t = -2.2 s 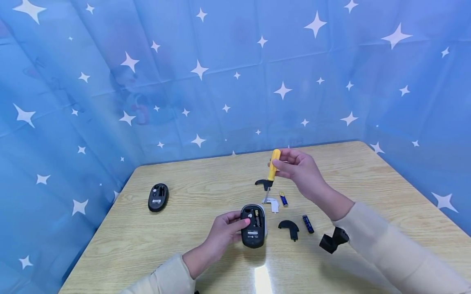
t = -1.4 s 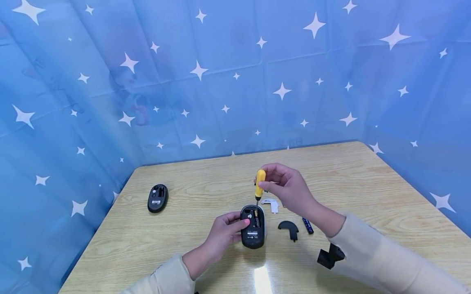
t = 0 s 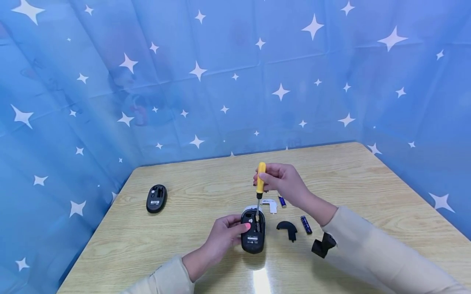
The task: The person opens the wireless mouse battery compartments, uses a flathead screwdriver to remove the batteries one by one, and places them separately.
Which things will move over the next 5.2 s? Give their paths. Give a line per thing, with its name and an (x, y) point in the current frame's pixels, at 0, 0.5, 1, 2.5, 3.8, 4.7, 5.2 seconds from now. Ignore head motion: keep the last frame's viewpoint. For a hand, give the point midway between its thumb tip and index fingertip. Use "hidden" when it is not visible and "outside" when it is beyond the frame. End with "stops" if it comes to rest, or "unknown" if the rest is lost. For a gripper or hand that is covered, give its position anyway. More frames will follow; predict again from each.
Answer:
right hand: (262, 175) (264, 172) (267, 177) (270, 179) (267, 172) (272, 173) (273, 166)

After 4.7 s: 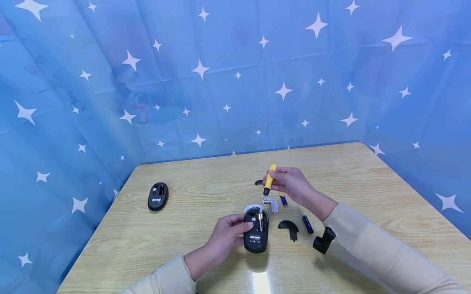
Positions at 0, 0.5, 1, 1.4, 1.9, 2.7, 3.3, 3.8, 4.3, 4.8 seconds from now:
yellow-handled screwdriver: (268, 186) (268, 180) (283, 164) (299, 157) (314, 162) (315, 180) (314, 184) stops
right hand: (274, 172) (275, 165) (291, 148) (309, 142) (321, 147) (319, 168) (317, 173) stops

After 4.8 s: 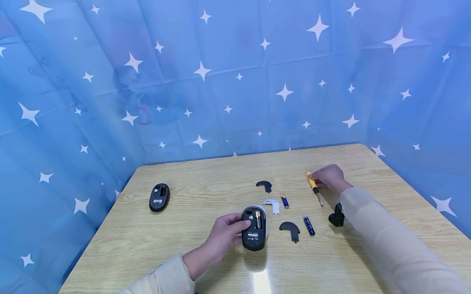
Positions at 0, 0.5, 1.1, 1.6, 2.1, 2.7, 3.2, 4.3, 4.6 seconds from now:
black and gold battery: (259, 219) (259, 219) (259, 219) (259, 220) (260, 220) (260, 221) (260, 222) (260, 209) (265, 196)
right hand: (318, 176) (319, 173) (305, 172) (285, 185) (271, 203) (265, 216) (265, 218) (265, 202) (270, 189)

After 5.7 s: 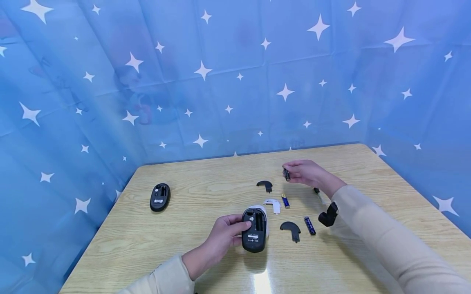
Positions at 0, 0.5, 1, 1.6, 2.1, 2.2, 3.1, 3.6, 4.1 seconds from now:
black wireless mouse: (254, 230) (253, 230) (253, 231) (244, 221) (223, 204) (220, 202) (213, 198) (212, 199) hidden
black and gold battery: (286, 174) (289, 176) (289, 182) (288, 185) (289, 185) (288, 185) (288, 186) (288, 186) hidden
left hand: (257, 223) (256, 222) (256, 222) (246, 214) (225, 197) (222, 195) (215, 191) (215, 192) unknown
right hand: (291, 166) (295, 172) (294, 177) stops

